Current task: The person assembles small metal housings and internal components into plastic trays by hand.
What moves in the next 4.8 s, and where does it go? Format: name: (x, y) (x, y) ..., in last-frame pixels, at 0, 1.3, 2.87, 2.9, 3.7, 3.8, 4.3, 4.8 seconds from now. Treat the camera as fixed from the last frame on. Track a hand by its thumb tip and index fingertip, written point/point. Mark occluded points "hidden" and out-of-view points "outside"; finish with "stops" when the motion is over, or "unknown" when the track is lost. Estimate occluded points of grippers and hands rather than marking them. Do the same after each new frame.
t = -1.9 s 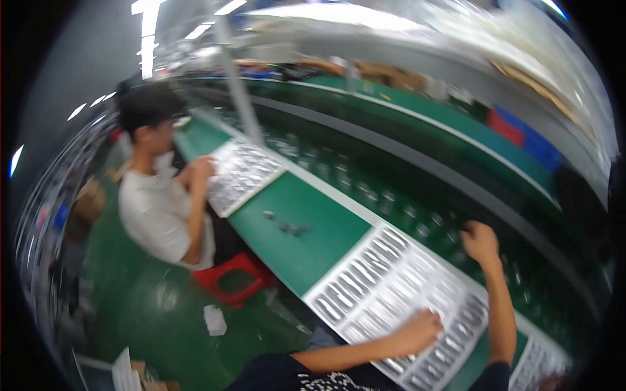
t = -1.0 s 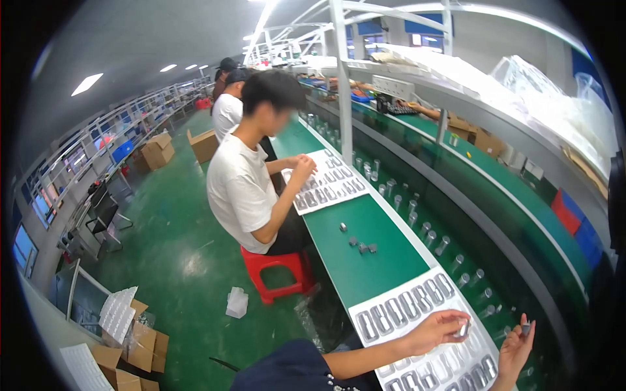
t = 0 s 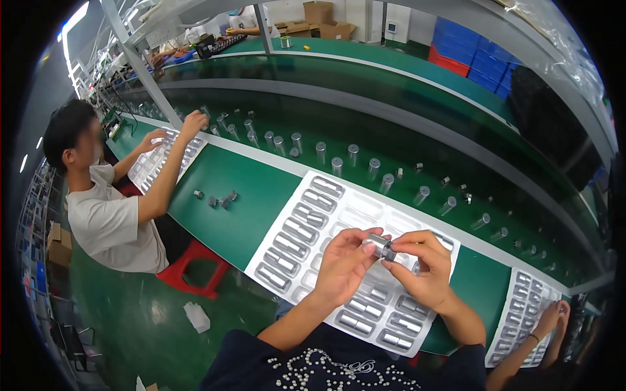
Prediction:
silver cylindrical metal housing: (376, 244) (374, 259) (408, 187) (407, 187) (390, 181) stops
small dark grey internal component: hidden hidden hidden hidden (381, 153) (381, 153) (381, 153) (387, 186)
left hand: (363, 247)/(367, 230) (367, 243)/(373, 250) (396, 277)/(391, 248) (397, 282)/(393, 254) (391, 282)/(389, 264) (387, 283)/(388, 266) (388, 294)/(393, 275) (376, 301)/(385, 287)
right hand: (390, 265)/(395, 246) (394, 271)/(397, 253) (406, 195)/(412, 189) (405, 194)/(411, 189) (542, 336)/(536, 301) (547, 323)/(540, 298) (553, 276)/(548, 281) (367, 153)/(363, 150)

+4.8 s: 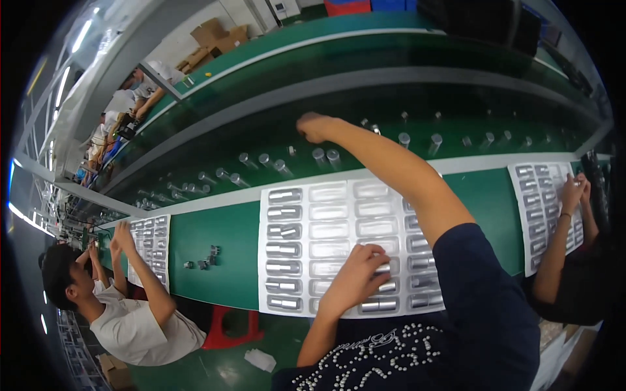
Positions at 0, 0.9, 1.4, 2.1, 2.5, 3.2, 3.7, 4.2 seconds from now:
silver cylindrical metal housing: (379, 264) (357, 250) (355, 262) (323, 227) (262, 204) stops
silver cylindrical metal housing: (376, 288) (376, 288) (376, 288) (376, 288) (373, 290) (326, 260) (341, 258) (353, 265)
small dark grey internal component: (333, 170) (379, 236) (374, 246) hidden hidden hidden hidden hidden
small dark grey internal component: hidden hidden hidden hidden hidden (363, 131) (392, 194) (374, 246)
left hand: (388, 277)/(390, 259) (336, 239)/(349, 237) (350, 239)/(359, 239) (346, 228)/(361, 219) (378, 296)/(378, 282) (345, 265)/(337, 239) (345, 251)/(341, 236) (336, 243)/(361, 243)
right hand: (310, 137)/(305, 136) (383, 249)/(375, 228) (379, 260)/(374, 240) (368, 218)/(362, 198) (358, 151)/(357, 142) (365, 115)/(353, 123) (396, 196)/(381, 175) (384, 257)/(376, 240)

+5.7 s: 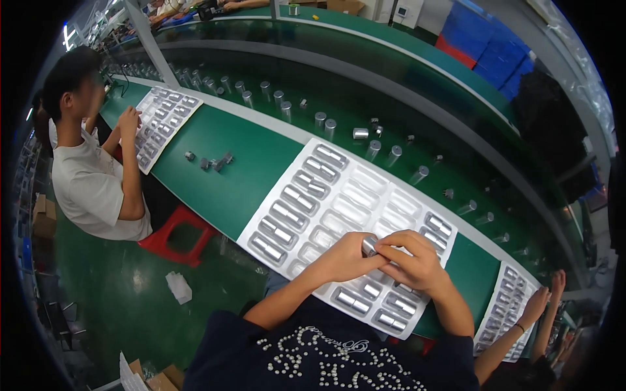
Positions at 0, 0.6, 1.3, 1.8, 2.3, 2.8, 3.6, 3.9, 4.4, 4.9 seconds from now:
silver cylindrical metal housing: (370, 246) (401, 158) stops
silver cylindrical metal housing: (372, 290) (372, 289) (388, 233) (393, 237) (387, 233) (380, 231) (379, 241) (378, 238) (375, 229) (375, 235)
small dark grey internal component: (411, 139) (409, 129) (437, 192) (419, 236) (398, 237) (385, 235) (387, 247) (385, 243) (389, 241) (384, 239)
left hand: (385, 259)/(377, 256) (369, 299)/(377, 286) (381, 209)/(399, 230) (378, 214)/(390, 230) (376, 218)/(387, 225) (395, 236)/(381, 222) (397, 253)/(381, 228) (398, 251)/(378, 225) (399, 256)/(372, 218) (397, 254)/(376, 222)
right hand: (381, 264)/(382, 247) (411, 134)/(406, 124) (444, 192)/(435, 175) (410, 250)/(423, 234) (393, 249)/(403, 235) (386, 247)/(395, 225) (395, 258)/(394, 241) (393, 256)/(396, 241) (389, 252)/(397, 235) (386, 249)/(395, 232)

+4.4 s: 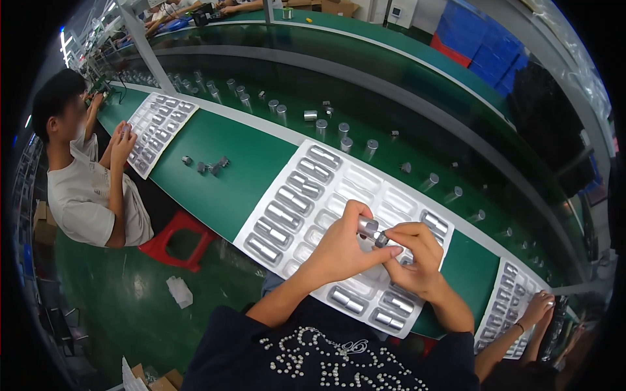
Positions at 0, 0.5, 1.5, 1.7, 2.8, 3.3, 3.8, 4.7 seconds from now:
silver cylindrical metal housing: (368, 228) (363, 232) (379, 176) (390, 141) (330, 120) stops
silver cylindrical metal housing: (354, 305) (354, 305) (354, 305) (356, 300) (374, 250) (381, 231) (380, 239) (418, 193)
small dark grey internal component: hidden hidden hidden hidden (439, 165) (397, 231) (379, 241) hidden
left hand: (394, 253)/(367, 217) (391, 252)/(370, 221) (383, 249)/(369, 216) (368, 305)/(377, 282) (363, 254)/(374, 246) (357, 217)/(370, 224) (363, 225)/(371, 228) (375, 272)/(366, 255)
right hand: (384, 250)/(391, 233) (381, 248)/(388, 230) (386, 204)/(394, 182) (390, 155)/(397, 139) (448, 159)/(433, 153) (394, 248)/(400, 222) (383, 257)/(385, 234) (411, 210)/(413, 193)

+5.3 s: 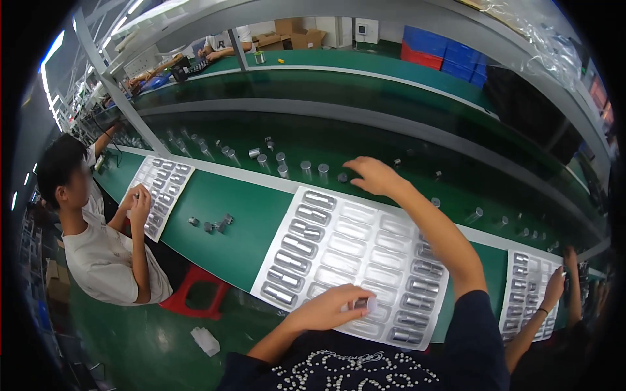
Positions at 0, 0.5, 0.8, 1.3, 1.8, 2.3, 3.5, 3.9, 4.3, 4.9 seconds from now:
silver cylindrical metal housing: (364, 200) (319, 182) stops
silver cylindrical metal housing: (363, 304) (349, 251) (359, 245) (360, 254) (365, 257) (365, 256) (352, 189) stops
silver cylindrical metal housing: (399, 335) (399, 335) (399, 335) (399, 335) (399, 335) (399, 335) (402, 322) (366, 263) (363, 263) (368, 273)
small dark grey internal component: (342, 177) (377, 194) (394, 229) (382, 252) (377, 264) hidden hidden hidden hidden hidden
small dark grey internal component: hidden hidden hidden hidden hidden hidden (394, 145) (396, 240) (396, 252) (382, 266)
left hand: (365, 313)/(372, 297) (338, 247)/(350, 240) (343, 241)/(352, 227) (355, 260)/(349, 237) (363, 266)/(358, 242) (377, 262)/(377, 254) (395, 326)/(403, 310) (365, 276)/(362, 250) (358, 270)/(361, 243) (361, 262)/(380, 258)
right hand: (355, 181)/(350, 167) (387, 185)/(374, 195) (403, 221)/(386, 220) (377, 266)/(382, 247) (373, 269)/(378, 249) (372, 269)/(374, 248) (391, 147)/(386, 143) (400, 248)/(397, 223) (396, 267)/(396, 244) (392, 273)/(387, 258)

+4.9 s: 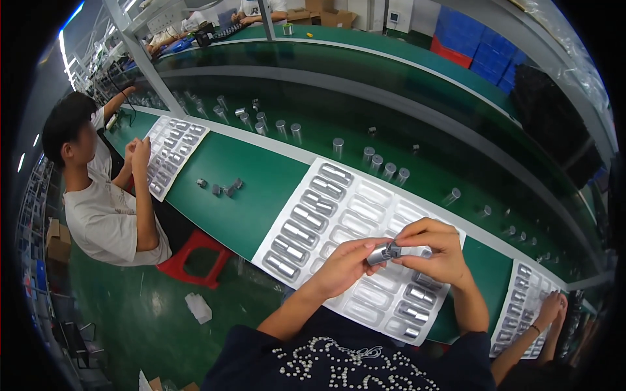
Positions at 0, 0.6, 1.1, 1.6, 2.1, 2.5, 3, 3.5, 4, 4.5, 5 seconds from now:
silver cylindrical metal housing: (379, 255) (374, 248) (363, 247) (373, 198) (379, 155) stops
silver cylindrical metal housing: (275, 262) (275, 262) (275, 262) (275, 262) (274, 262) (263, 239) (359, 222) (379, 230) (376, 242) (382, 231) (365, 234)
small dark grey internal component: (393, 249) (381, 254) hidden hidden hidden hidden hidden hidden hidden hidden hidden
small dark grey internal component: (416, 148) (416, 148) (416, 148) (416, 148) (426, 157) (434, 165) (398, 226) (404, 226) (394, 233) (393, 228) hidden
left hand: (371, 242)/(391, 242) (376, 241)/(382, 236) (386, 254)/(384, 236) (276, 272)/(278, 257) (281, 272)/(287, 256) (261, 245)/(268, 234) (350, 229)/(353, 207) (372, 243)/(371, 221) (373, 257)/(370, 235) (380, 253)/(381, 217) (377, 243)/(378, 222)
right hand: (402, 259)/(399, 242) (384, 264)/(384, 245) (378, 264)/(376, 244) (409, 166)/(407, 152) (408, 138)/(410, 133) (461, 166)/(444, 160) (398, 247)/(403, 215) (398, 250)/(403, 226) (393, 256)/(396, 235) (394, 252)/(402, 232) (376, 252)/(378, 232)

